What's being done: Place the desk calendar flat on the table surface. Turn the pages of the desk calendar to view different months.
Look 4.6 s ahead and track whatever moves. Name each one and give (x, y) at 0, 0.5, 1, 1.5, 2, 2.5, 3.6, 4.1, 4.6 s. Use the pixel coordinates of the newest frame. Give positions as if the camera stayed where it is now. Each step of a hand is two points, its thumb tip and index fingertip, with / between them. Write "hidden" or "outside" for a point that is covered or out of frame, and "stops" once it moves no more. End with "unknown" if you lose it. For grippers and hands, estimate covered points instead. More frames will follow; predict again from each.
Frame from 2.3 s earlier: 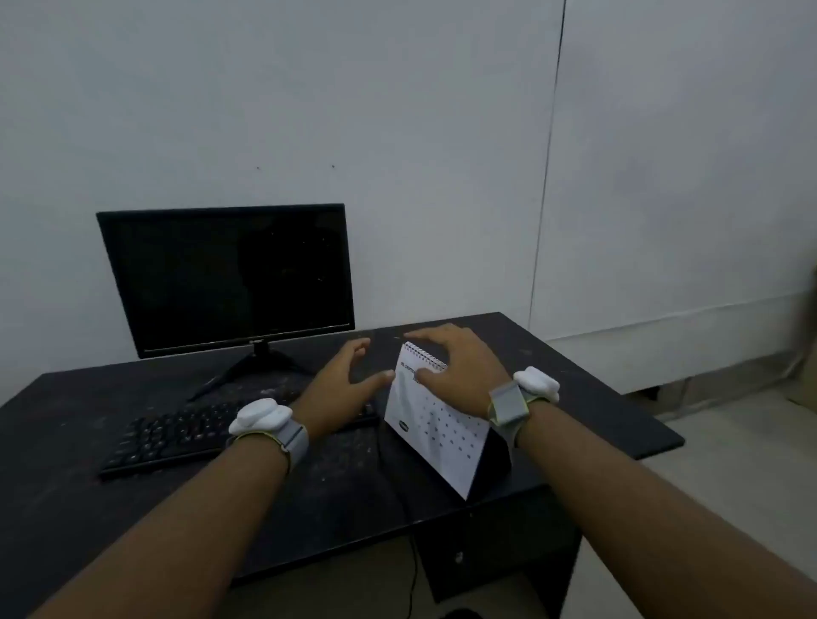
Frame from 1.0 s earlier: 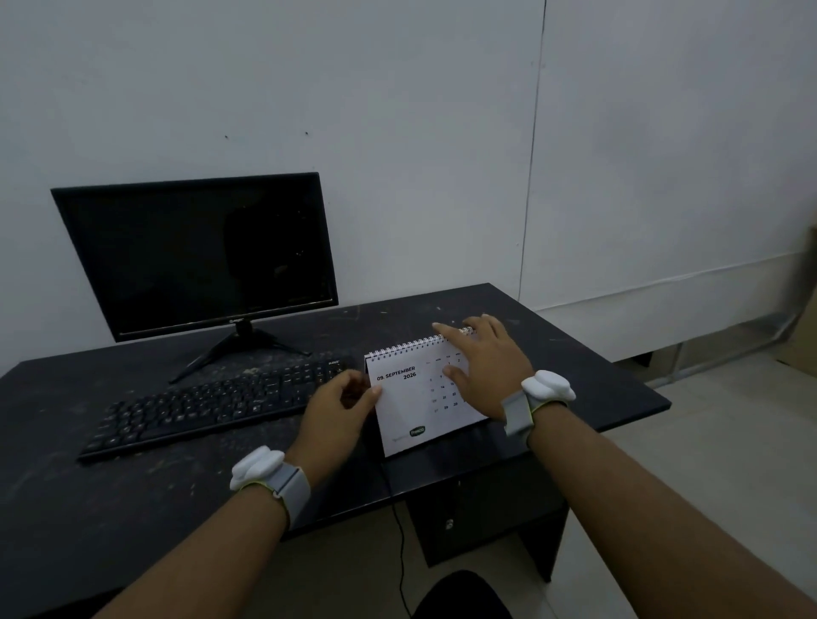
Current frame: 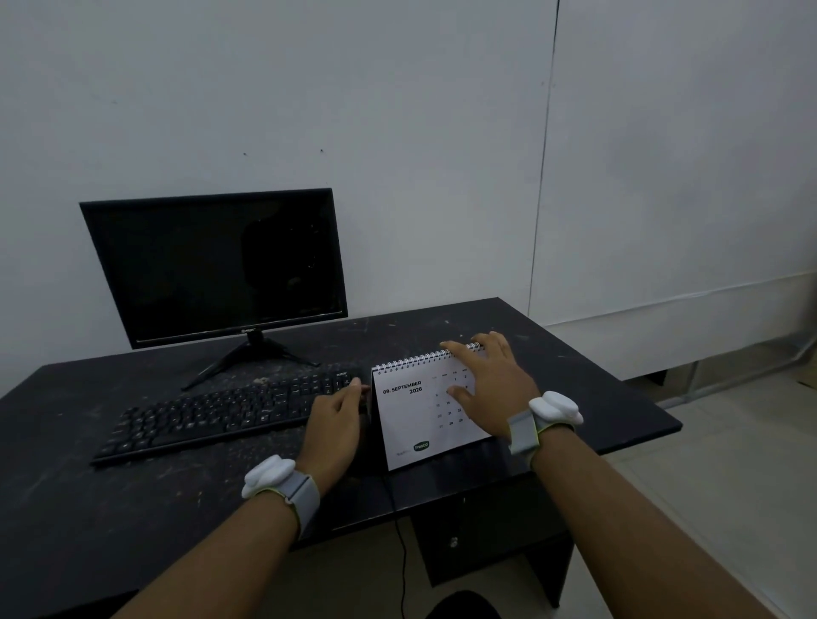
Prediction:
white spiral-bound desk calendar: (431, 408) (433, 404) (435, 402) (446, 406) (441, 396) stops
left hand: (354, 376)/(380, 389) (338, 312)/(371, 313) (369, 339)/(398, 344) (383, 370)/(390, 361) (381, 361)/(389, 354) (354, 363)/(377, 392) (330, 313)/(366, 318) (338, 318)/(383, 323) (344, 322)/(378, 320)
right hand: (450, 383)/(445, 338) (422, 369)/(437, 311) (378, 318)/(426, 298) (413, 446)/(444, 402) (403, 438)/(454, 381) (415, 385)/(430, 336) (403, 375)/(431, 328) (373, 312)/(424, 243) (373, 307)/(424, 245)

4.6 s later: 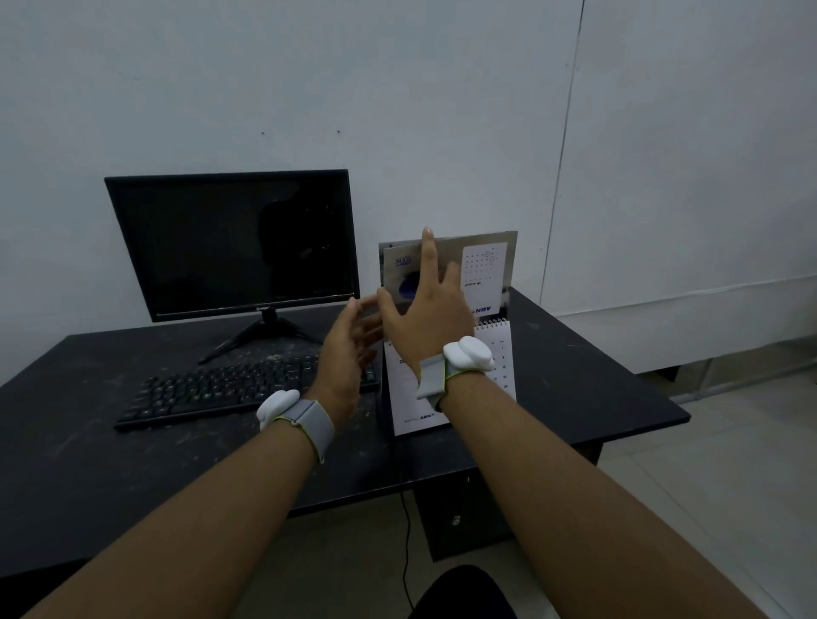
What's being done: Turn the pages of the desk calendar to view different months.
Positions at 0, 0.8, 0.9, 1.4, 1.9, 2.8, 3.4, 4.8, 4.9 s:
left hand: (354, 300)/(387, 300) (385, 333)/(384, 312) (386, 347)/(381, 314) (383, 355)/(372, 309) (386, 352)/(382, 319) (391, 351)/(381, 309) (378, 328)/(393, 313) (383, 355)/(387, 325) (382, 356)/(387, 328)
right hand: (383, 287)/(435, 227) (446, 380)/(460, 360) (446, 399)/(468, 367) (426, 417)/(476, 374) (406, 329)/(450, 264) (382, 278)/(426, 216) (390, 296)/(429, 276) (418, 342)/(459, 293) (396, 313)/(446, 252)

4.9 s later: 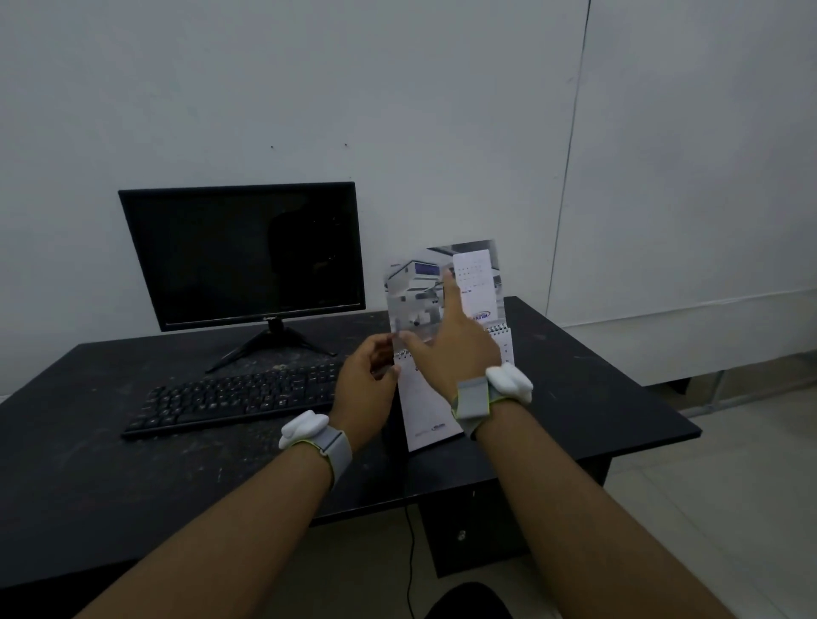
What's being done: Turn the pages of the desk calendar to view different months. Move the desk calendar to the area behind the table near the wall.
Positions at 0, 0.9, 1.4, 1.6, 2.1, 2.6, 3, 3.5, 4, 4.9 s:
white spiral-bound desk calendar: (456, 388) (455, 392) (466, 392) (463, 390) (453, 386) (448, 386) (450, 385) (435, 332) (426, 314) (425, 312)
left hand: (390, 368)/(395, 340) (389, 346)/(411, 354) (401, 363)/(408, 348) (399, 362)/(407, 347) (387, 351)/(407, 339) (414, 360)/(414, 331) (423, 358)/(418, 332) (416, 308)/(413, 290) (415, 308)/(409, 278) (413, 302)/(394, 268)
right hand: (405, 326)/(453, 266) (459, 314)/(474, 327) (473, 417)/(534, 390) (467, 420)/(519, 392) (488, 375)/(521, 344) (484, 334)/(478, 338) (483, 333)/(477, 340) (466, 289)/(456, 293) (453, 277)/(443, 281) (444, 277)/(449, 265)

